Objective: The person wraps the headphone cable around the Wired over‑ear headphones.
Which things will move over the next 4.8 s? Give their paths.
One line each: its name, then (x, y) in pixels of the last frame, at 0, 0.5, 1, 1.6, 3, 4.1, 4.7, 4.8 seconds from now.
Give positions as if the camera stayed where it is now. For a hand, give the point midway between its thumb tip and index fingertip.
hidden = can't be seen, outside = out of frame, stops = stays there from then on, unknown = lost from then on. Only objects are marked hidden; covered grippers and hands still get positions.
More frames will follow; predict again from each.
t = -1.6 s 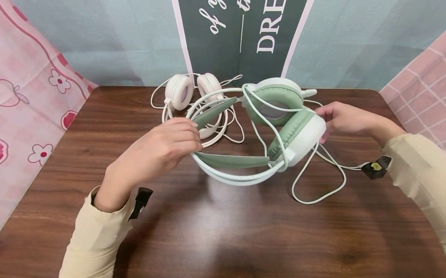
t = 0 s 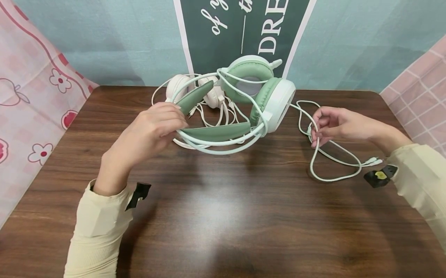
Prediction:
mint green wired over-ear headphones: (241, 104) (238, 101) (235, 99) (235, 98) (238, 98) (247, 119) (258, 134) (259, 137)
left hand: (184, 129) (180, 127) (178, 126) (182, 123) (191, 122) (199, 141) (209, 154) (212, 157)
right hand: (323, 130) (323, 132) (322, 136) (309, 151) (308, 153) (299, 126) (300, 126) (303, 126)

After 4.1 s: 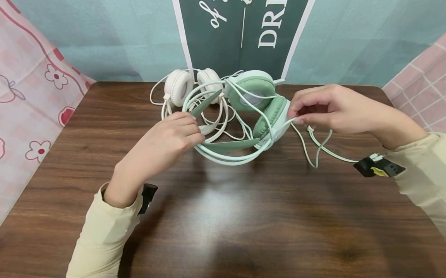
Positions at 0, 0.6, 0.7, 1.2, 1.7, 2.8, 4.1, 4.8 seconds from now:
mint green wired over-ear headphones: (247, 116) (258, 131) (260, 135) (265, 144) (270, 150) (283, 162) (304, 171) (302, 156)
left hand: (197, 138) (209, 151) (211, 155) (215, 163) (216, 167) (224, 176) (236, 179) (223, 169)
right hand: (300, 123) (302, 122) (304, 123) (312, 121) (316, 111) (313, 103) (308, 112) (329, 105)

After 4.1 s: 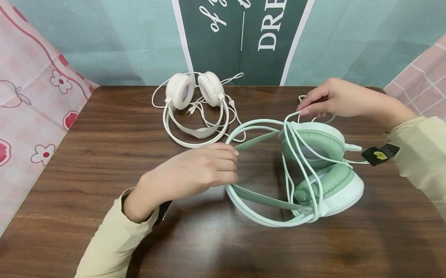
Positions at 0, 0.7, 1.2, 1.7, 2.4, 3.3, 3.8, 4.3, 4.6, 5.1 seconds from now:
mint green wired over-ear headphones: (303, 171) (301, 157) (289, 136) (273, 110) (260, 100) (264, 97) (269, 98) (271, 95) (270, 91) (251, 81)
left hand: (236, 180) (223, 170) (210, 153) (194, 136) (192, 129) (205, 126) (209, 126) (212, 127) (212, 124) (207, 119)
right hand: (308, 113) (328, 106) unknown

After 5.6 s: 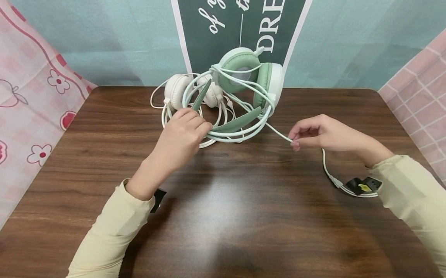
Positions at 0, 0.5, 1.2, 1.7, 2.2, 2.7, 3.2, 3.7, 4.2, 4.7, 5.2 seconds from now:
mint green wired over-ear headphones: (239, 94) (242, 99) (251, 112) (253, 124) (258, 132) (263, 148) (274, 159) (282, 171) (287, 175) (291, 180) (298, 184)
left hand: (206, 126) (212, 132) (218, 145) (218, 154) (218, 159) (220, 168) (225, 179) (227, 187) (229, 193) (232, 196) (237, 197)
right hand: (299, 145) (303, 134) (306, 127) (310, 129) (317, 125) (331, 107) (332, 105) (338, 94) (328, 94) (322, 93) (311, 92)

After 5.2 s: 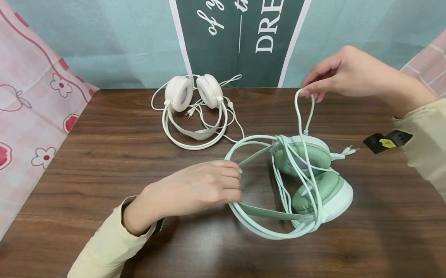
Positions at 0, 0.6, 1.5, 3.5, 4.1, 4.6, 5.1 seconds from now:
mint green wired over-ear headphones: (296, 185) (305, 188) (307, 186) (281, 140) (263, 112) (253, 107) (247, 92)
left hand: (235, 199) (244, 201) (235, 195) (205, 160) unknown
right hand: (309, 92) (291, 105) (314, 120) unknown

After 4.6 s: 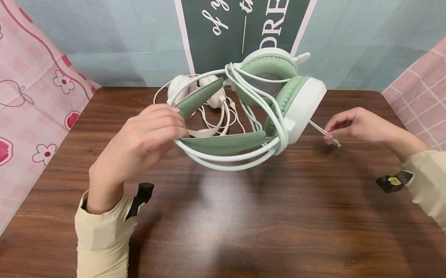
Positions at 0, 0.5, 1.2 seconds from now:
mint green wired over-ear headphones: (256, 108) (252, 92) (243, 89)
right hand: (333, 138) (309, 151) (298, 153)

